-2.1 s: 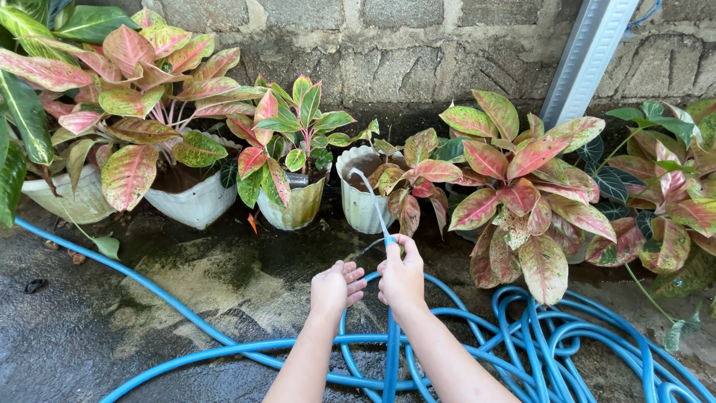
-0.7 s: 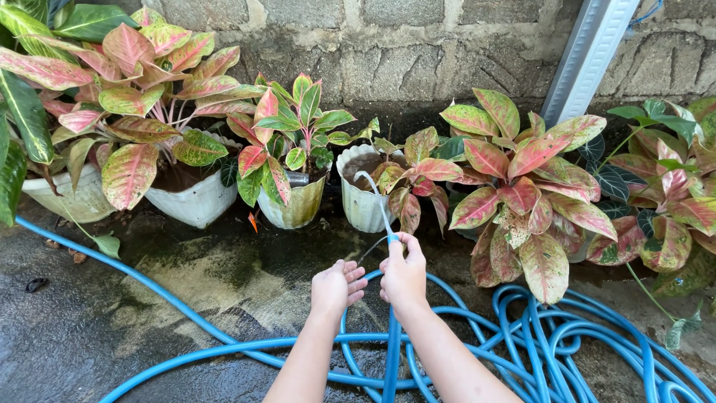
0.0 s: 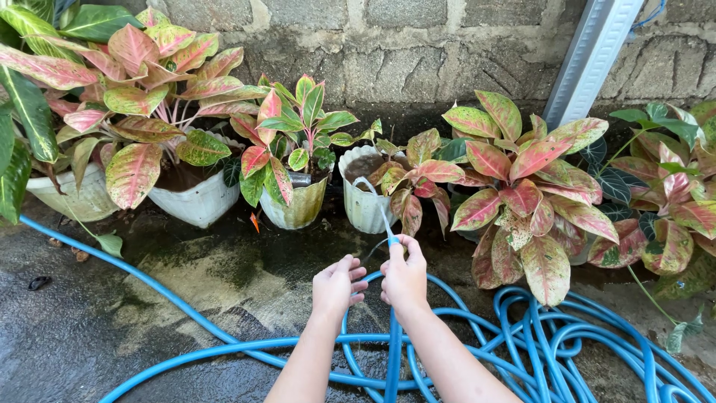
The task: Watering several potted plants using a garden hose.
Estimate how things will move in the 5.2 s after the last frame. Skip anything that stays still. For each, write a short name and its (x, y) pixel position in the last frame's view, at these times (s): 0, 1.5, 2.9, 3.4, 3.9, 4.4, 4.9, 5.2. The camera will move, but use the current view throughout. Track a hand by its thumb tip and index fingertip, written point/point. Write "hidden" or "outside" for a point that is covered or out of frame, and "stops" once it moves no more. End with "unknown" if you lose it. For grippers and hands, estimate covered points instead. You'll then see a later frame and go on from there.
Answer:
left hand: (348, 257)/(358, 262) (362, 259)/(372, 264) (359, 260)/(369, 262) (362, 259)/(371, 264) (360, 258)/(370, 262) (359, 258)/(370, 262) (360, 258)/(370, 264) (364, 256)/(376, 266)

